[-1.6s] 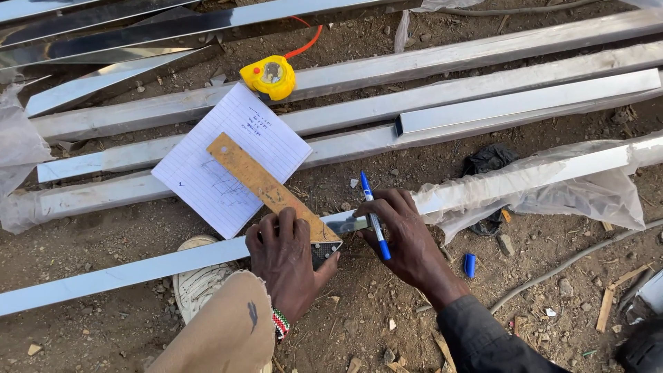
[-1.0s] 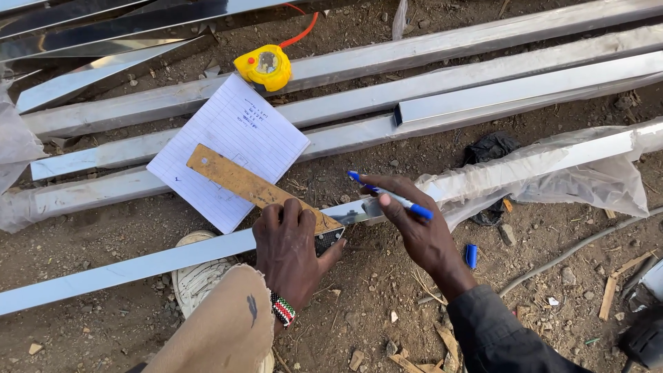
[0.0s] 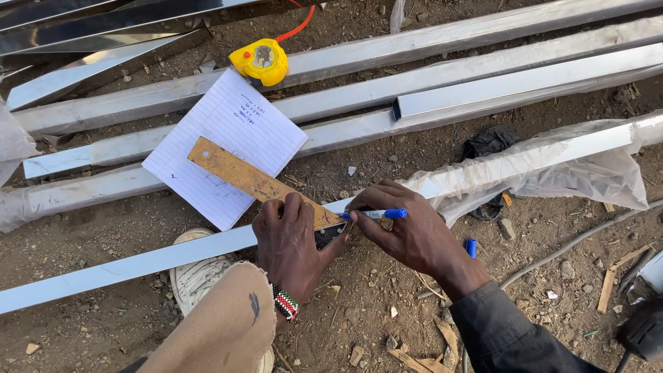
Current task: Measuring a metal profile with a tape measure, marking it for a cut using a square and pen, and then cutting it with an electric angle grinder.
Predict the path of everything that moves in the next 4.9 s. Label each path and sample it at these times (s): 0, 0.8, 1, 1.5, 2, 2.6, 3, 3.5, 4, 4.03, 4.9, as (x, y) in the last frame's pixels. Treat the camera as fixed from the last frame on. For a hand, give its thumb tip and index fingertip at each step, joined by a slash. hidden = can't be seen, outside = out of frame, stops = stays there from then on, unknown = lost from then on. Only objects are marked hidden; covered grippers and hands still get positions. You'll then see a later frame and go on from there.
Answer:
try square with tan blade and black handle: (276, 193) (276, 194) (276, 193) (276, 194) (275, 195) (276, 193) (274, 194) (273, 195) (274, 196) (274, 195) (317, 193)
blue and white marker pen: (373, 214) (378, 213) (382, 211) (381, 213) (378, 213) (357, 207) (365, 213) (359, 212) (373, 243) (369, 249) (333, 276)
left hand: (349, 235)/(310, 221) (353, 236)/(308, 228) (354, 236)/(308, 229) (354, 236)/(308, 228) (354, 236)/(307, 228) (351, 237)/(309, 229) (352, 235)/(307, 228) (351, 234)/(308, 231) (301, 225)/(288, 229) (290, 226)/(281, 227) (301, 284)/(323, 237)
right hand: (350, 216)/(351, 215) (356, 214)/(357, 216) (358, 214)/(357, 216) (359, 213)/(358, 214) (357, 214)/(358, 215) (337, 207)/(330, 207) (347, 212)/(349, 219) (339, 210)/(339, 213) (348, 240)/(357, 236) (340, 247)/(355, 239) (317, 262)/(332, 270)

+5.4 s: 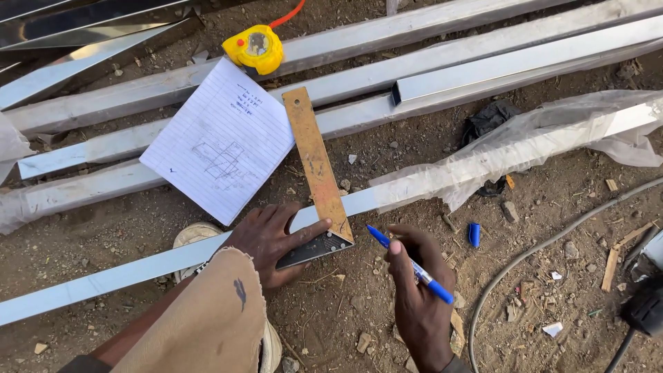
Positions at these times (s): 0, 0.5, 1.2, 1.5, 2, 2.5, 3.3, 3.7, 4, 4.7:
try square with tan blade and black handle: (322, 181) (322, 182) (323, 184) (309, 190) (294, 176) (291, 154) (328, 159) (286, 180) (292, 189) (384, 142)
blue and white marker pen: (410, 265) (377, 232) (390, 250) (416, 186) (412, 175) (393, 156) (401, 152) (409, 166) (406, 156) (567, 194)
long shiny square metal tube, partly plastic-wrapped: (354, 203) (355, 204) (357, 203) (355, 207) (355, 205) (350, 172) (361, 172) (355, 185) (355, 177) (360, 174)
left hand: (302, 270)/(328, 222) (303, 268)/(328, 223) (304, 268)/(329, 223) (302, 266)/(309, 230) (281, 234)/(297, 210) (276, 208)/(287, 200) (304, 221)/(320, 198) (279, 238)/(276, 212) (284, 247)/(281, 230) (380, 190)/(370, 185)
right hand: (395, 245)/(386, 233) (360, 226)/(358, 229) (371, 241)/(366, 242) (398, 206)/(398, 190) (394, 205)/(400, 191) (379, 182)/(390, 172) (378, 185)/(393, 172) (391, 185)/(392, 176) (390, 182)/(395, 170) (520, 188)/(536, 186)

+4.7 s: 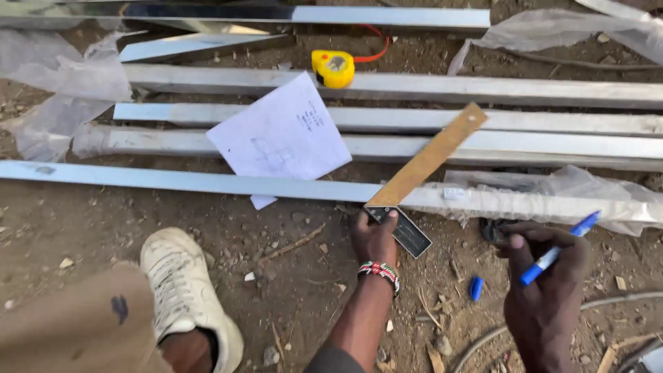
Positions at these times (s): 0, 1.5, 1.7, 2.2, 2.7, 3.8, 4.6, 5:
try square with tan blade and black handle: (412, 173) (373, 182) (340, 180) (350, 191) (344, 190) (345, 187) (346, 182) (344, 63)
blue and white marker pen: (559, 249) (463, 202) (471, 204) (411, 187) (307, 174) (301, 181) (396, 166) (512, 228)
long shiny square metal tube, partly plastic-wrapped: (383, 195) (361, 205) (363, 206) (348, 201) stops
left hand: (397, 213)/(389, 207) (347, 216)/(339, 226) (327, 214)/(326, 227) (324, 222)/(320, 226) (321, 218)/(319, 218) (324, 215)/(321, 213) (322, 213)/(319, 214) (354, 109)/(341, 117)
right hand: (521, 234)/(535, 237) (434, 227)/(444, 207) (442, 229)/(455, 208) (376, 209)/(396, 196) (292, 181)/(296, 182) (282, 185)/(293, 189) (373, 163)/(375, 165) (495, 217)/(477, 215)

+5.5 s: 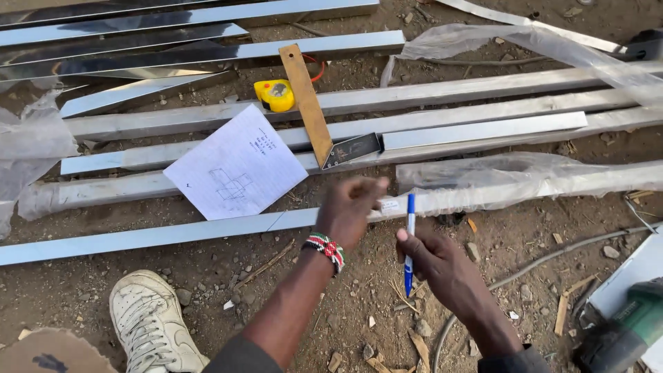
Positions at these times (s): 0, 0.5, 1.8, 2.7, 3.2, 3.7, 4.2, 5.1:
blue and white marker pen: (409, 243) (531, 302) (452, 197) (490, 166) (431, 193) (389, 112) stops
small blue pen cap: (441, 271) (441, 271) (418, 174) (446, 160) (408, 188) (370, 116) stops
long shiny square metal tube, partly plastic-wrapped: (311, 217) (335, 213) (313, 215) stops
green angle grinder: (628, 332) (628, 332) (628, 332) (628, 332) (628, 332) outside (638, 339) (459, 362)
left hand: (387, 187)/(384, 193) (355, 233)/(361, 204) (432, 172)/(431, 162) (450, 138)/(448, 151) (407, 213)/(378, 175) (197, 294)/(207, 263) outside outside/(375, 362)
right hand: (407, 239)/(409, 270) (548, 296)/(548, 297) (459, 180)/(439, 175) (510, 149)/(508, 152) (472, 189)/(464, 190) (616, 335)/outside outside outside/(420, 335)

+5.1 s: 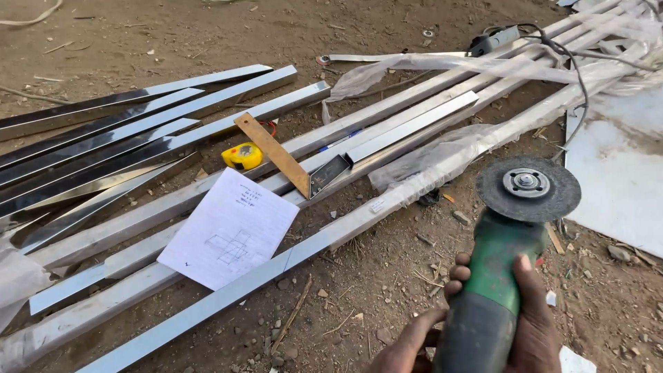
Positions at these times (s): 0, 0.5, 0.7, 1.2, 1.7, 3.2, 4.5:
long shiny square metal tube, partly plastic-wrapped: (314, 245) (314, 245) (314, 245) (318, 245) (363, 204) (369, 194) (371, 190)
green angle grinder: (502, 264) (512, 262) (535, 268) (495, 306) (459, 316) (434, 301) (438, 291)
right hand: (521, 257)/(462, 258) (560, 255)/(485, 249) (576, 262)/(499, 254) (538, 297)/(459, 315) (495, 304)/(426, 320) (463, 279)/(402, 305) (469, 270)/(407, 284)

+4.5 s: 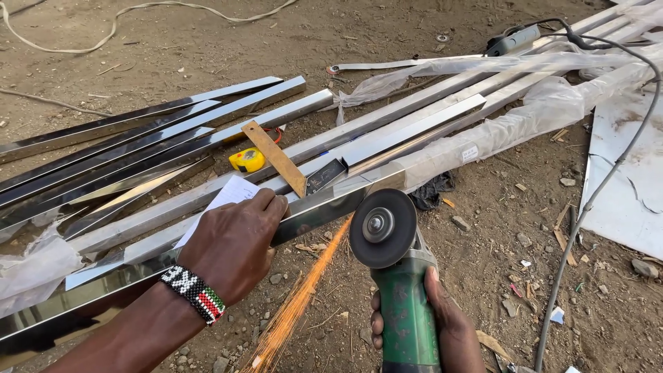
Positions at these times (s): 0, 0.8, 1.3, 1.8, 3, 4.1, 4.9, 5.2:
long shiny square metal tube, partly plastic-wrapped: (357, 191) (361, 187) (361, 186) (360, 193) (359, 206) (359, 205) (364, 199) (368, 197)
green angle grinder: (402, 288) (411, 276) (414, 271) (410, 291) (404, 299) (409, 296) (414, 286) (417, 280)
left hand: (246, 231)/(276, 214) (253, 236)/(282, 210) (257, 244)/(282, 209) (261, 250)/(283, 229) (275, 258)/(291, 229) (271, 259)/(288, 221) (272, 260)/(290, 216) (273, 263)/(293, 216)
right hand: (431, 268)/(374, 280) (441, 259)/(381, 265) (442, 254)/(383, 274) (439, 276)/(380, 300) (433, 283)/(375, 317) (436, 280)/(378, 306) (441, 275)/(384, 286) (445, 269)/(388, 277)

